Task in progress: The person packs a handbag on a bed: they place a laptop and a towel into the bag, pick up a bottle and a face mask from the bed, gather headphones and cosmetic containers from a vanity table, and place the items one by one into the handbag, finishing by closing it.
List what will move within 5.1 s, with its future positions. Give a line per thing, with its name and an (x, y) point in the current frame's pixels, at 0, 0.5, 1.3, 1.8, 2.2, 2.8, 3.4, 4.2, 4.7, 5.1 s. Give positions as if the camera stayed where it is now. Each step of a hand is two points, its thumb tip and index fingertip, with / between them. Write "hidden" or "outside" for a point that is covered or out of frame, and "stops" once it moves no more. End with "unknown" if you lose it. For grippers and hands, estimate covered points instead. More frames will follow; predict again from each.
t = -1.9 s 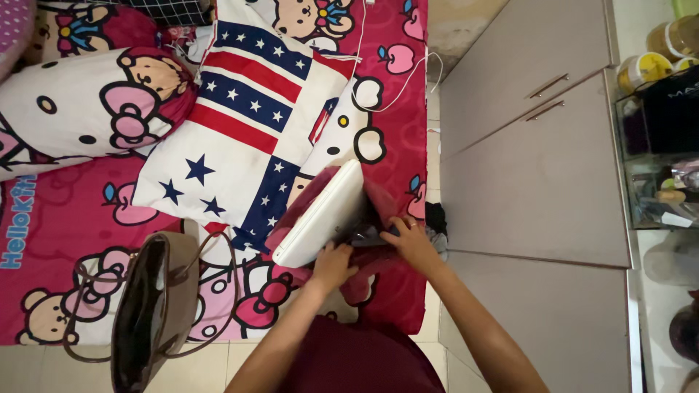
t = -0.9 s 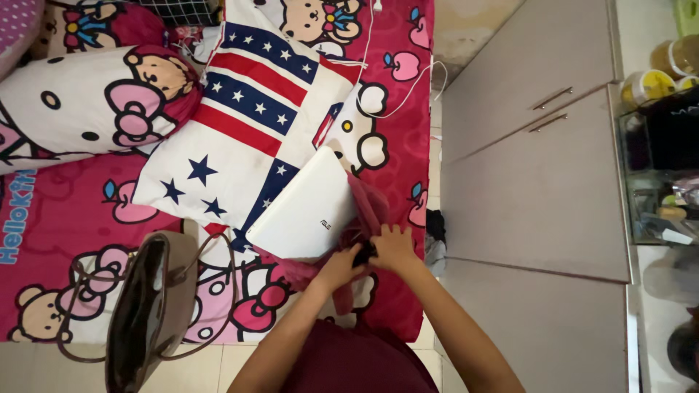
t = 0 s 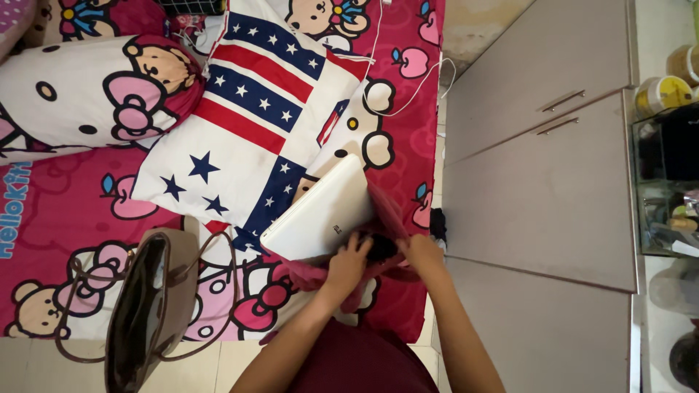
white laptop: (322, 214) (330, 194) (348, 218) (365, 243) (381, 258) (382, 259) (379, 260) (382, 244) (370, 252) (289, 228)
maroon plush tote bag: (366, 238) (363, 239) (363, 244) (351, 240) (353, 241) (353, 239) (357, 242) (342, 226) (350, 227) (320, 227)
left hand: (365, 256)/(371, 234) (343, 224)/(328, 199) (325, 252)/(328, 241) (341, 275)/(344, 256) (346, 283)/(370, 260) (352, 291)/(356, 263) (343, 296)/(354, 272) (373, 268)/(355, 245) (337, 232)/(331, 228) (300, 234)/(304, 224)
right hand: (397, 240)/(407, 248) (395, 257)/(401, 256) (357, 262)/(364, 256) (358, 263)/(358, 261) (359, 269)/(367, 263) (376, 251)/(379, 243) (403, 239)/(433, 235) (375, 238)/(388, 228) (372, 247)/(397, 230) (316, 234)/(341, 199)

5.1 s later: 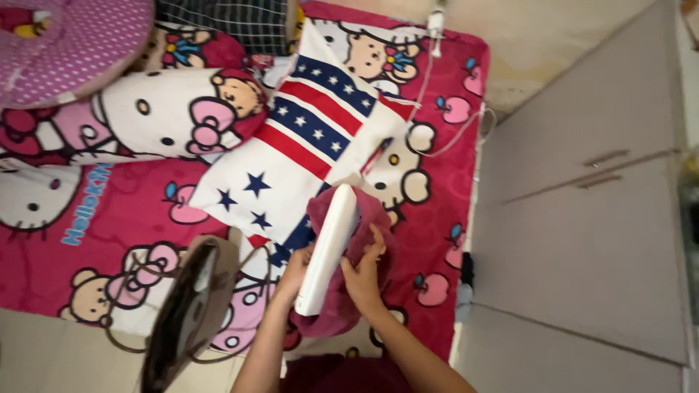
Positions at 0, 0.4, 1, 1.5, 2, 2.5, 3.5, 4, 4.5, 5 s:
white laptop: (327, 249) (300, 193) (277, 184) (268, 189) stops
maroon plush tote bag: (355, 251) (325, 236) (324, 227) stops
left hand: (329, 259)/(334, 249) (300, 198)/(313, 201) (257, 211)/(250, 206) (341, 311)/(331, 281) (378, 370)/(380, 334) outside (609, 349)/(637, 298) (585, 360)/(618, 327) outside outside
right hand: (345, 260)/(374, 229) (326, 224)/(349, 204) (305, 224)/(311, 206) (362, 298)/(375, 277) (418, 385)/(447, 373) outside outside (623, 367)/(692, 380) outside outside

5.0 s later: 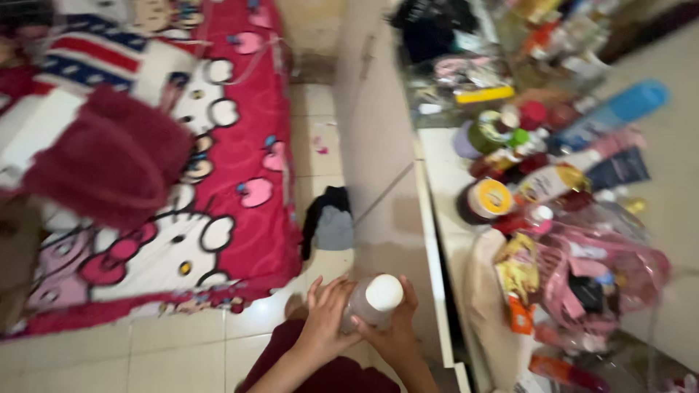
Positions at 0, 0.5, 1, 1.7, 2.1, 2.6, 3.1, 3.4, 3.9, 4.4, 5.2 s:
brown leather handbag: (15, 257) (15, 257) (15, 257) (37, 249) (33, 253) (23, 252) (16, 254) (8, 257) (5, 258) outside outside
clear bottle with white cap: (371, 303) (185, 351) outside outside outside outside outside outside outside hidden hidden
left hand: (365, 329)/(355, 286) (234, 364)/(207, 329) (82, 348)/(68, 339) (48, 294)/(54, 253) (63, 281)/(66, 252) (59, 283)/(73, 259) (68, 285)/(78, 266) (59, 292)/(65, 265) (58, 298)/(51, 269) (68, 305)/(64, 276) (136, 306)/(144, 274)
right hand: (355, 319)/(404, 281) (242, 330)/(268, 266) (114, 318)/(140, 245) (58, 289)/(71, 249) (78, 315)/(65, 283) (77, 333)/(66, 300) (67, 343)/(56, 295) (72, 295)/(85, 264) (43, 257)/(76, 234) (63, 268)/(61, 257) (197, 317)/(220, 297)

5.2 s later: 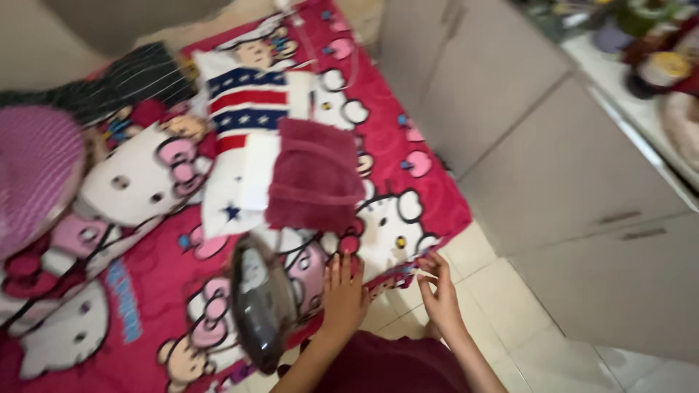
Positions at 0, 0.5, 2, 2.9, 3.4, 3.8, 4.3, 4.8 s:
white face mask: hidden outside outside outside outside outside (548, 245) (427, 287)
left hand: (365, 289)/(360, 261) (475, 274)/(473, 244) (630, 194)/(655, 182) (675, 244)/(670, 238) (667, 218)/(661, 216) (610, 195)/(611, 204) (458, 270)/(448, 264) (400, 308)/(381, 301)
right hand: (421, 277)/(430, 255) (544, 268)/(558, 248) outside outside outside (680, 207)/(673, 205) (543, 225)/(527, 215) (426, 239)/(422, 229)

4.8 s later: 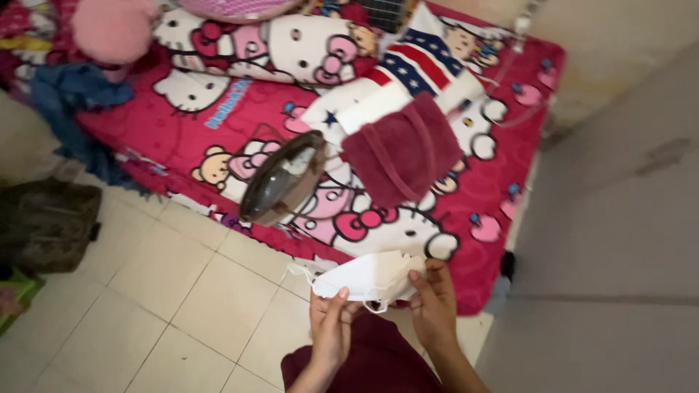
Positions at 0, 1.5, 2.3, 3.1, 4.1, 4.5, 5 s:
brown leather handbag: (284, 178) (310, 197) (313, 206) (309, 205) stops
white face mask: (368, 277) (306, 204) (304, 213) hidden hidden (304, 210) (303, 208)
left hand: (341, 290)/(336, 273) (286, 211)/(290, 191) (291, 230)/(296, 212) (286, 229)/(294, 210) (291, 227)/(298, 207) (281, 226)/(291, 208) (280, 230)/(291, 212)
right hand: (415, 272)/(421, 263) (307, 189)/(305, 184) (316, 178)/(311, 176) (287, 203)/(291, 190) (291, 184)/(316, 169) (290, 209)/(315, 188) (292, 206)/(316, 184)

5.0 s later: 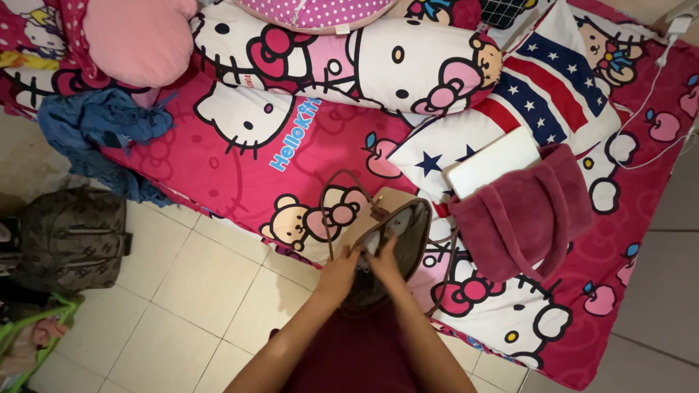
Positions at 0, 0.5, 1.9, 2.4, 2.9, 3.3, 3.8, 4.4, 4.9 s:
brown leather handbag: (384, 251) (383, 249) (380, 251) (382, 251) (381, 251) (381, 251) (381, 250) (378, 257) (370, 235)
white face mask: (370, 243) (367, 259) (409, 258) hidden hidden hidden hidden hidden hidden
left hand: (347, 269)/(356, 246) (352, 262)/(356, 248) (379, 271)/(372, 248) (353, 264)/(360, 245) (353, 263)/(361, 241) (348, 259)/(359, 238) (350, 262)/(357, 238) (342, 264)/(351, 241) (361, 274)/(369, 258)
right hand: (360, 244)/(386, 219) (363, 253)/(368, 250) (407, 251)/(406, 245) (374, 224)/(376, 207) (361, 221)/(352, 224) (363, 236)/(367, 230) (356, 221)/(361, 211) (404, 258)/(421, 247) (429, 313)/(445, 299)

